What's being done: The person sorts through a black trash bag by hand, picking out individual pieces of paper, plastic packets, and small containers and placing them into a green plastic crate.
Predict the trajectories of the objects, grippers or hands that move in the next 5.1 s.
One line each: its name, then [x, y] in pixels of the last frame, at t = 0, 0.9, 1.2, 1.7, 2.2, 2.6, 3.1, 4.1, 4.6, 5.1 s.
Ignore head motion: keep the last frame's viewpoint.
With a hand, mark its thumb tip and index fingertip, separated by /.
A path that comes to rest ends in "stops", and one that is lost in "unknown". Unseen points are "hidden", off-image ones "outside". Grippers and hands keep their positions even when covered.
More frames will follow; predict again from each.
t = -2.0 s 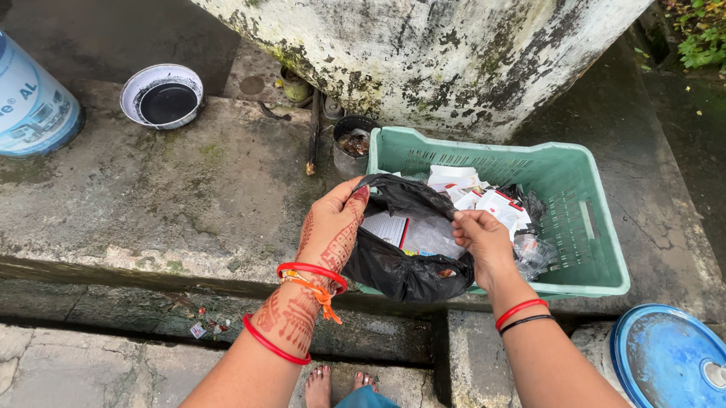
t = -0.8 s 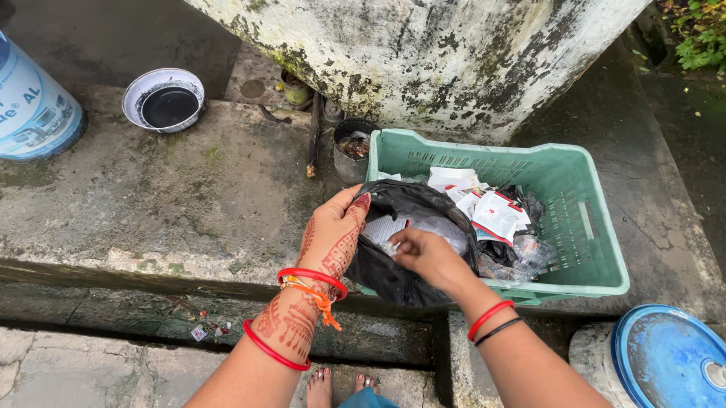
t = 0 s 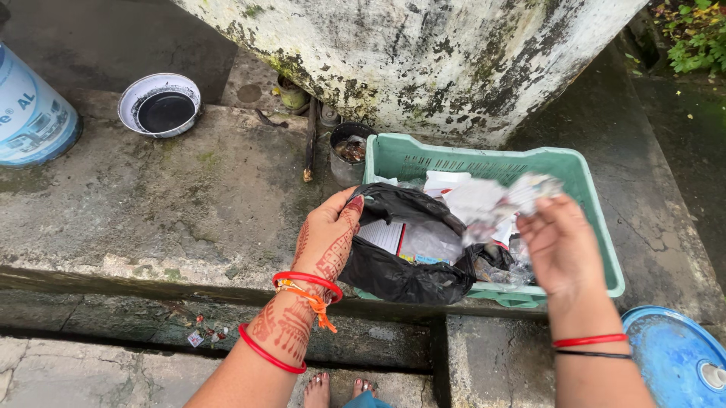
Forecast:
crumpled printed paper: [499, 204] [500, 189] [488, 211] [487, 227] [485, 224] [494, 195] [478, 210] [471, 211] stops
white card with red edge: [383, 237] [383, 237] [383, 237] [383, 237] [383, 237] [383, 237] [383, 237] [383, 237] [384, 238] [427, 236]
right hand: [542, 200]/[545, 193] [530, 213]/[543, 214] [511, 250]/[509, 242] [505, 260]/[494, 250] [489, 251]/[474, 230] [517, 234]/[509, 209] [499, 254]/[486, 231] [432, 241]/[426, 230] [407, 246]/[396, 241] [446, 229]/[455, 219]

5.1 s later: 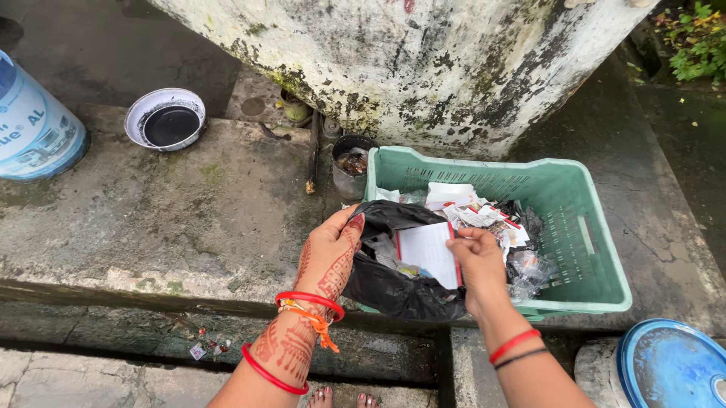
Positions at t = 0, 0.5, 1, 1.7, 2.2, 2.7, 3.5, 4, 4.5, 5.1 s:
white card with red edge: [430, 252] [512, 221] [506, 228] [509, 233] stops
red, blue and yellow carton piece: [413, 272] [413, 272] [413, 272] [413, 272] [413, 272] [421, 283] [444, 269] [530, 243] [529, 202] [480, 233]
right hand: [449, 243]/[459, 233] [539, 238]/[537, 227] [520, 249]/[516, 243] [514, 233]/[511, 228] [437, 259]/[438, 258] [433, 283]/[421, 259] [460, 252]/[463, 243] [544, 244]/[555, 239] [539, 222]/[538, 211] [490, 244]/[484, 226]

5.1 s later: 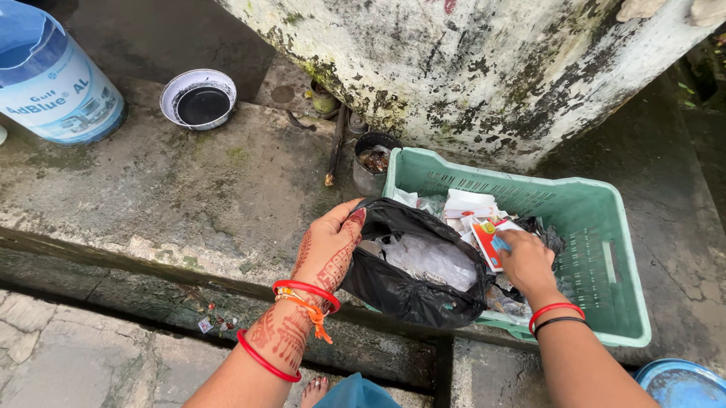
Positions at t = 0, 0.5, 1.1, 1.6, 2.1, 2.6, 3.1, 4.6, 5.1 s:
black plastic trash bag: [415, 269] [416, 269] [415, 268] [416, 268] [419, 265] [420, 267] [419, 270] [420, 274] [429, 275]
small crumpled wrapper: hidden hidden [440, 266] [468, 252] [567, 236] [536, 278] [536, 278] hidden hidden
beige cardboard piece: hidden hidden hidden hidden hidden hidden hidden [459, 299] [499, 302]
left hand: [363, 212]/[370, 206] [366, 214]/[371, 208] [368, 214]/[373, 207] [369, 215]/[374, 207] [368, 214]/[374, 207] [368, 216]/[374, 209] [371, 218]/[375, 211] [385, 218]/[391, 211] [381, 214]/[387, 207]
right hand: [503, 254]/[499, 235] [490, 261]/[491, 234] [440, 267]/[438, 252] [453, 262]/[454, 252] [568, 238]/[576, 231] [563, 274]/[553, 285] [572, 249]/[554, 249] [460, 260]/[468, 241] [498, 261]/[501, 253]

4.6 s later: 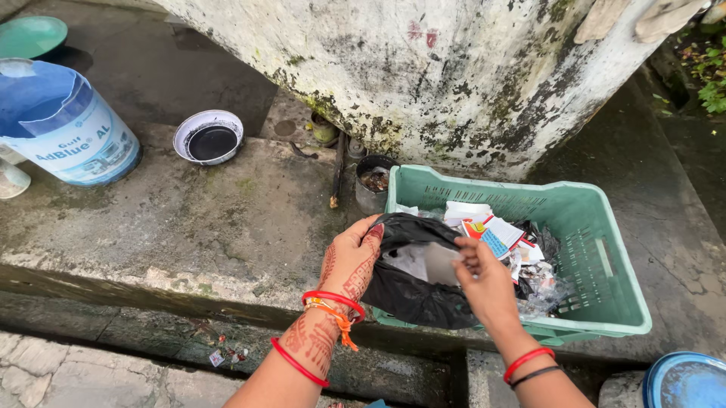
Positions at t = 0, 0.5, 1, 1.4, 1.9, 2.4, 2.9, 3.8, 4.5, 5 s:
beige cardboard piece: [442, 264] [480, 268] [573, 218] [575, 281] [541, 286] stops
green and white packet: hidden hidden hidden hidden hidden hidden hidden [437, 302] [555, 272] [544, 289]
left hand: [382, 226]/[388, 221] [378, 223]/[384, 218] [381, 222]/[387, 217] [377, 221]/[383, 215] [374, 222]/[380, 218] [374, 222]/[380, 217] [374, 235]/[385, 218] [387, 262]/[386, 228] [380, 257]/[383, 226] [381, 258]/[383, 227]
right hand: [454, 263]/[460, 245] [489, 261]/[490, 254] [582, 218]/[591, 208] [575, 295]/[576, 289] [530, 299]/[537, 293] [537, 294]/[537, 290] [440, 272]/[431, 292] [442, 320]/[446, 287] [571, 283]/[578, 275] [545, 302]/[549, 297]

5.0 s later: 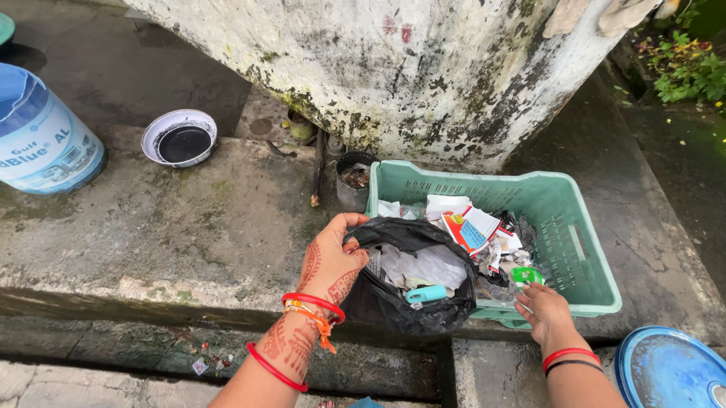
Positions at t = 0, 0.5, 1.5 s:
right hand: [528, 288]/[531, 284] [469, 276]/[466, 270] [433, 303]/[425, 282]

